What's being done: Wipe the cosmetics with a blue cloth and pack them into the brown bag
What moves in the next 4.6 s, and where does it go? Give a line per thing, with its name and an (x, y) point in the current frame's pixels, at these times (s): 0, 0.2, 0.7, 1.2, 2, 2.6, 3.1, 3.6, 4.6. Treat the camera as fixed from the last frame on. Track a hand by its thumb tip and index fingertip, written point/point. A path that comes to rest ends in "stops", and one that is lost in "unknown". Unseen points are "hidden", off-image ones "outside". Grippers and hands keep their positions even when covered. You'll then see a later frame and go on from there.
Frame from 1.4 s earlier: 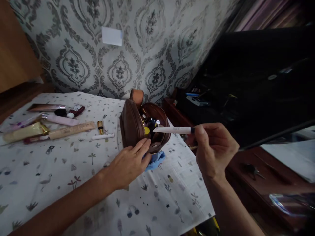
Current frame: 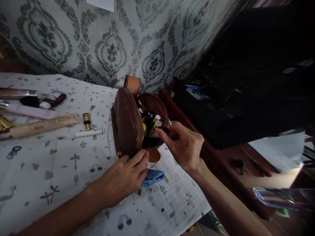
blue cloth: (153, 177) (153, 177) (152, 177) (152, 176) (150, 176) (149, 175) (146, 173) (145, 179) (85, 137)
left hand: (136, 175)/(143, 167) (136, 176)/(143, 166) (135, 176)/(143, 167) (134, 176)/(143, 167) (134, 175)/(142, 165) (134, 175)/(142, 165) (130, 172)/(139, 163) (136, 171)/(138, 170) (80, 145)/(84, 139)
right hand: (156, 128)/(165, 135) (154, 128)/(160, 132) (155, 129)/(156, 129) (157, 129)/(157, 129) (159, 128)/(154, 116) (148, 119)/(156, 120) (154, 127)/(159, 113) (169, 122)/(166, 114) (76, 214)/(40, 209)

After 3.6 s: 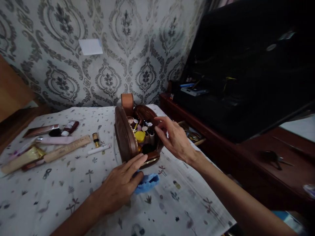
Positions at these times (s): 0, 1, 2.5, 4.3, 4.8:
blue cloth: (147, 183) (95, 153) (82, 166) (93, 176) (95, 174)
small white tube: (99, 149) hidden (94, 169) (139, 101) (137, 106)
left hand: (137, 176)/(140, 176) (92, 160)/(95, 155) (86, 160)/(85, 166) (99, 164)/(103, 166) unknown
right hand: (156, 127)/(153, 120) (88, 213)/(63, 206) (100, 168)/(101, 166) (133, 110)/(135, 106) (140, 112)/(138, 103)

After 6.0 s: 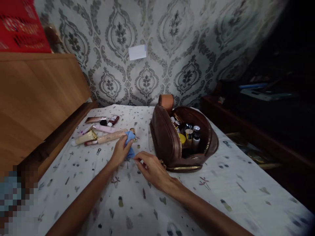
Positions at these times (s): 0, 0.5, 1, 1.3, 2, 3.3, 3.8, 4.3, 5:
blue cloth: (130, 144) (137, 131) (130, 139) (128, 147) (123, 153) (121, 158) (122, 158) (122, 159) (125, 164)
small gold and black bottle: (133, 132) (134, 138) (136, 143) (134, 151) (129, 155) (131, 149) (132, 148) (133, 149) (134, 151)
left hand: (132, 139)/(130, 143) (138, 138)/(135, 131) (132, 141)/(128, 137) (131, 151)/(127, 147) (122, 152)/(119, 135) (125, 150)/(127, 145) (125, 150)/(127, 146) (125, 149)/(127, 146) (127, 149)/(127, 155)
right hand: (137, 161)/(134, 164) (138, 161)/(135, 161) (136, 161)/(135, 154) (132, 159)/(134, 150) (124, 161)/(131, 156) (132, 150)/(137, 151) (133, 150)/(138, 146) (135, 149)/(140, 152) (134, 151)/(137, 151)

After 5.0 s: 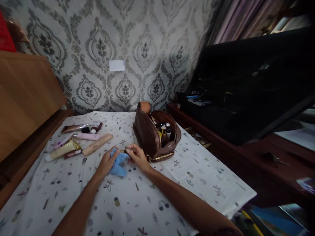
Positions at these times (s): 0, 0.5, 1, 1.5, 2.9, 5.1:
blue cloth: (118, 164) (119, 164) (122, 163) (141, 158) (133, 161) (63, 156)
small gold and black bottle: (125, 151) (126, 151) (131, 149) (160, 141) hidden hidden
cream tube with white cap: (61, 151) (61, 151) (61, 151) (61, 151) (61, 151) (72, 146)
left hand: (120, 150)/(119, 156) (119, 148)/(120, 151) (120, 144)/(120, 147) (137, 141)/(137, 141) (133, 150)/(130, 152) (59, 143)/(60, 146)
right hand: (126, 150)/(128, 150) (129, 150)/(129, 151) (138, 148)/(141, 152) (161, 142)/(163, 145) (150, 112)/(147, 112) (144, 176)/(150, 189)

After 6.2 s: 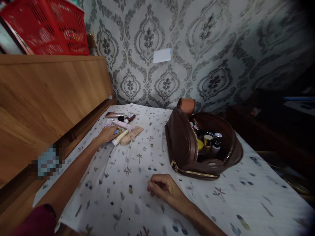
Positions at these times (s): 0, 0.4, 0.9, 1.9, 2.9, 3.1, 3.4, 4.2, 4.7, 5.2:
blue cloth: (117, 132) (138, 154) (136, 157) (141, 157) (140, 161) (140, 161) (140, 159) (137, 157) stops
shiny gold cosmetic tube: (120, 130) (145, 150) (147, 166) (152, 164) stops
left hand: (120, 133)/(118, 130) (144, 155)/(141, 148) (141, 155)/(143, 149) (145, 158)/(144, 161) (144, 164)/(149, 155) (144, 166)/(149, 155) (145, 164)/(145, 158) (142, 160)/(139, 163) (143, 161)/(142, 162) (142, 161)/(142, 160)
right hand: (146, 181)/(149, 195) (151, 163)/(150, 157) (153, 167)/(154, 164) (152, 172)/(154, 164) (153, 163)/(152, 162) (156, 162)/(154, 160) (155, 162)/(154, 161) (152, 168)/(155, 161) stops

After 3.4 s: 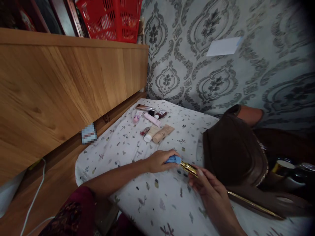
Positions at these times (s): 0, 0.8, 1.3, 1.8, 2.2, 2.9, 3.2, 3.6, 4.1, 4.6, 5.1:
blue cloth: (174, 159) (171, 156) (172, 159) (171, 158) (172, 158) (171, 159) (175, 163) (180, 171) (178, 171) (177, 173) (178, 174)
shiny gold cosmetic tube: (190, 168) (185, 169) (186, 170) (186, 169) (187, 170) (186, 171) (186, 171) (191, 173) (187, 172) (189, 171) (192, 163)
left hand: (180, 166)/(179, 160) (178, 161)/(172, 163) (178, 163)/(175, 162) (177, 162)/(176, 162) (178, 163)/(177, 162) (179, 159)/(177, 163) (184, 158)/(184, 162) (193, 163)/(194, 159) (193, 165)/(193, 172) (188, 162)/(182, 172) (194, 173)/(188, 171)
right hand: (196, 169)/(190, 166) (190, 174)/(191, 167) (191, 174)/(191, 168) (191, 174)/(190, 168) (191, 174)/(191, 173) (189, 177)/(189, 176) (195, 177)/(188, 183) (198, 176)/(187, 181) (188, 180)/(183, 186) (183, 181)/(183, 177) (184, 181)/(189, 164)

